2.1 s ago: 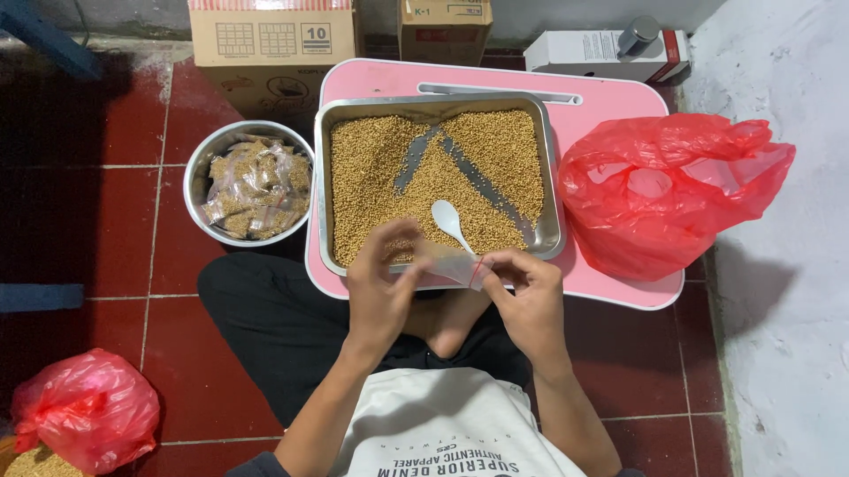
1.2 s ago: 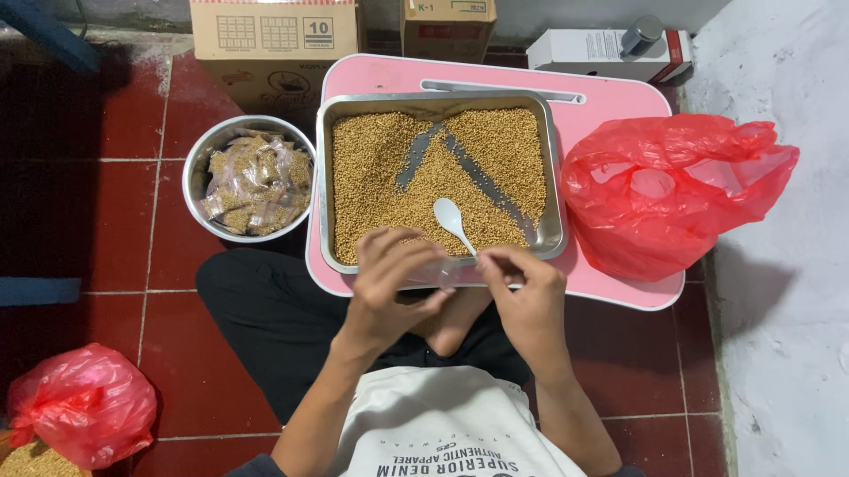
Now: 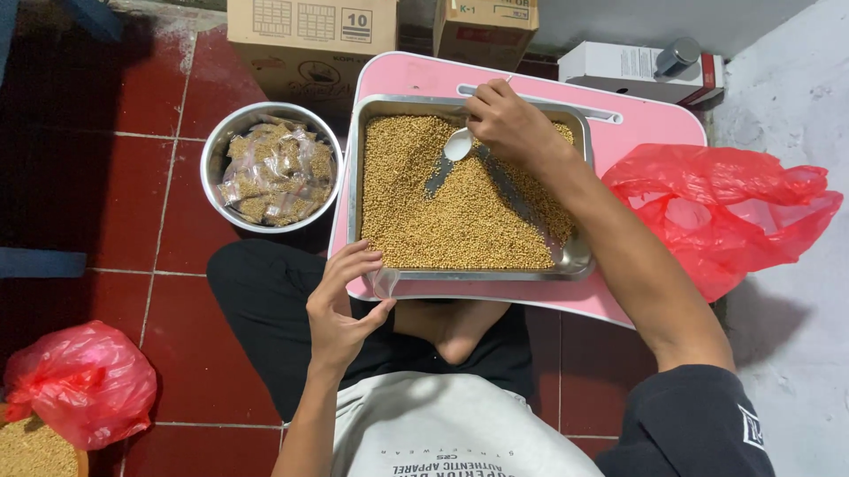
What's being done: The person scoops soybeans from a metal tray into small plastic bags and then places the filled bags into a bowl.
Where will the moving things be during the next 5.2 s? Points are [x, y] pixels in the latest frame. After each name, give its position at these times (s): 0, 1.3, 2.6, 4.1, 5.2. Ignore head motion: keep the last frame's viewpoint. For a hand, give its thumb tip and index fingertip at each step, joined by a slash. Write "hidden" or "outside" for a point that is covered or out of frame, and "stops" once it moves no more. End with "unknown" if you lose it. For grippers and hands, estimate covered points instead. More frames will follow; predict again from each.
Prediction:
white plastic spoon: [467, 136] [449, 194] [518, 208] [481, 249] [481, 249]
small clear plastic bag: [382, 282] [406, 247] [488, 225] [470, 269] [475, 278]
left hand: [395, 293]/[381, 265] [424, 249]/[413, 219] [499, 230]/[484, 188] [468, 283]/[461, 227] [479, 274]/[470, 256]
right hand: [473, 128]/[476, 125] [460, 180]/[454, 189] [523, 194]/[529, 202] [469, 274]/[476, 229] [477, 271]/[487, 269]

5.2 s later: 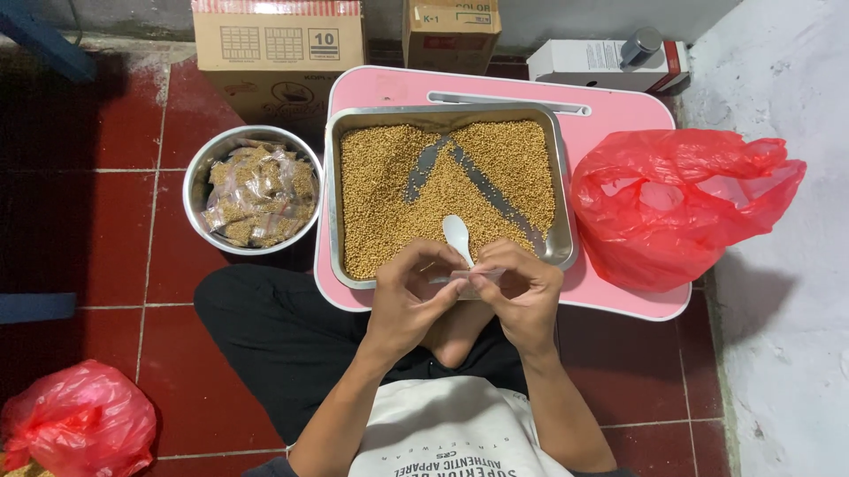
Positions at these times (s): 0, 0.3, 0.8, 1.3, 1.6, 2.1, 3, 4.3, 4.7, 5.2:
small clear plastic bag: [463, 281] [462, 291] [465, 310] [263, 244] [242, 205] [258, 200] hidden hidden hidden hidden
small clear plastic bag: hidden hidden hidden hidden hidden hidden [626, 247] [482, 274] [493, 299] [442, 284]
left hand: [466, 277]/[456, 259] [459, 283]/[454, 267] [458, 312]/[459, 305] [244, 240]/[241, 237] [243, 206]/[223, 185] [293, 212]/[290, 202] [248, 248]/[236, 238] [472, 306]/[472, 292] [491, 311]/[505, 301] [461, 295]/[451, 267]
right hand: [465, 273]/[474, 271] [468, 281]/[479, 287] [460, 306]/[470, 307] [722, 206]/[713, 195] [704, 186]/[731, 157] [739, 173]/[748, 152] [655, 260]/[656, 260] [489, 295]/[495, 299] [497, 294]/[497, 273] [489, 278]/[487, 269]

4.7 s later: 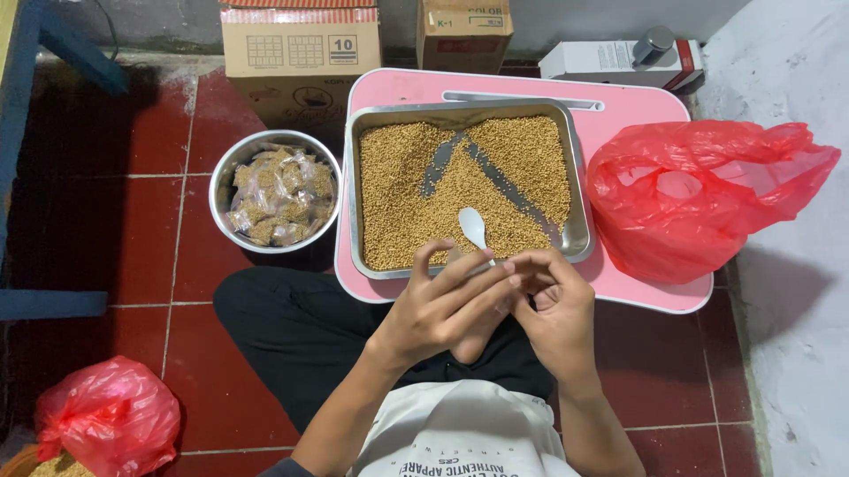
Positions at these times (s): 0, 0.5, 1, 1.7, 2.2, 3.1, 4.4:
white plastic spoon: [478, 238] [478, 238] [483, 228] [451, 138] [429, 192] [460, 187] [508, 201]
small clear plastic bag: [507, 282] [456, 269] [388, 268] [409, 293] [380, 285] [418, 232] [474, 232]
left hand: [505, 291]/[518, 281] [475, 280]/[465, 252] [408, 282]/[382, 255] [424, 303]/[406, 280] [400, 293]/[374, 268] [437, 236]/[417, 210] [496, 219]/[481, 200]
right hand: [511, 280]/[510, 259] [502, 264]/[500, 255] [490, 240]/[496, 241] [453, 127]/[455, 129] [426, 183]/[426, 186] [467, 173]/[465, 180] [508, 207]/[514, 202]

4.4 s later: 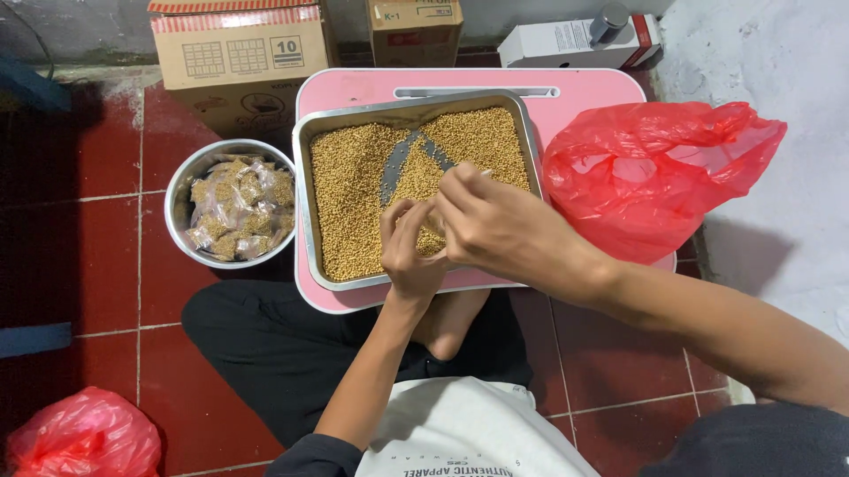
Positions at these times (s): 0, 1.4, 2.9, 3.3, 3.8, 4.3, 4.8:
white plastic spoon: [454, 205] [421, 253] stops
small clear plastic bag: [430, 236] [426, 267] [399, 329] [211, 217] [224, 220] hidden hidden
left hand: [452, 220]/[433, 202] [416, 267]/[400, 251] [361, 326]/[382, 321] [205, 217]/[197, 207] [259, 222]/[220, 212] [251, 216]/[204, 206] [251, 215]/[207, 203]
right hand: [454, 212]/[461, 205] [418, 272]/[427, 255] [423, 323]/[426, 324] [651, 179]/[653, 173] [698, 79]/[716, 44] unknown

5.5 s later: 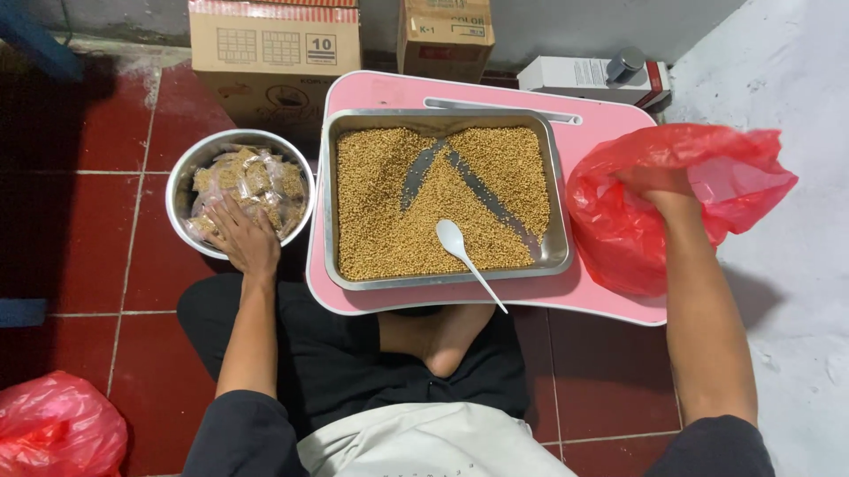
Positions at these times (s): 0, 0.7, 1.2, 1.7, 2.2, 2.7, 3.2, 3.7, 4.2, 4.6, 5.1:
white plastic spoon: [464, 257] [464, 257] [464, 257] [464, 257] [464, 257] [464, 257] [464, 257] [467, 261] [479, 205] [440, 150] [413, 205]
small clear plastic bag: hidden [655, 216] [511, 271] [493, 287] [501, 308] [511, 315] [486, 317] [394, 276] [399, 295] [438, 325] [407, 319]
left hand: [264, 211]/[225, 193] [209, 221]/[168, 219] [507, 321]/[503, 303] [482, 309]/[485, 289] [509, 313]/[514, 285] [512, 321]/[523, 303] [502, 329]/[500, 297] [410, 289]/[392, 255] [415, 308]/[395, 274] [450, 338]/[438, 305] [425, 330]/[405, 297]
right hand: [703, 129]/[712, 118] [663, 231]/[673, 212] [511, 306]/[531, 292] [505, 297]/[505, 290] [504, 292]/[498, 289] [506, 303]/[500, 295] [502, 306]/[497, 298] [475, 272]/[484, 269] [483, 209]/[487, 213] [443, 136]/[451, 138] [414, 195]/[416, 197]

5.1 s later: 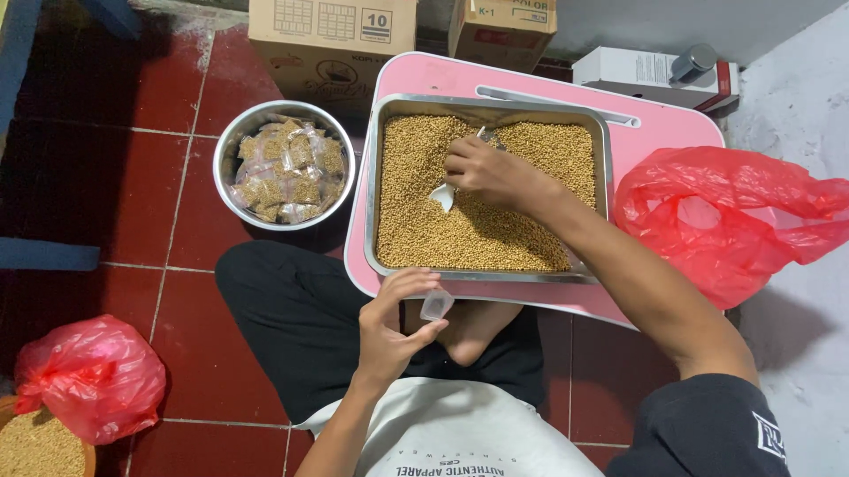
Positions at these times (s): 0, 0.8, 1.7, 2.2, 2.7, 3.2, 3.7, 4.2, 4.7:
white plastic spoon: [450, 189] [451, 199] [528, 205] [522, 218] [542, 225] [501, 246] stops
small clear plastic bag: [435, 305] [401, 243] [486, 236] [496, 233] [450, 234] [480, 257] [487, 258] [490, 268] [497, 293]
left hand: [451, 317]/[435, 283] [422, 248]/[403, 219] [507, 242]/[497, 211] [526, 239]/[510, 208] [478, 238]/[450, 207] [485, 279]/[476, 245] [484, 254]/[473, 240] [490, 266]/[479, 251] [494, 287]/[487, 265]
right hand: [451, 179]/[453, 181] [458, 186]/[453, 195] [538, 190]/[537, 203] [526, 217]/[530, 218] [547, 243]/[546, 237] [486, 265]/[493, 221] [493, 254]/[496, 247] [496, 260]/[503, 263] [499, 286]/[506, 283]

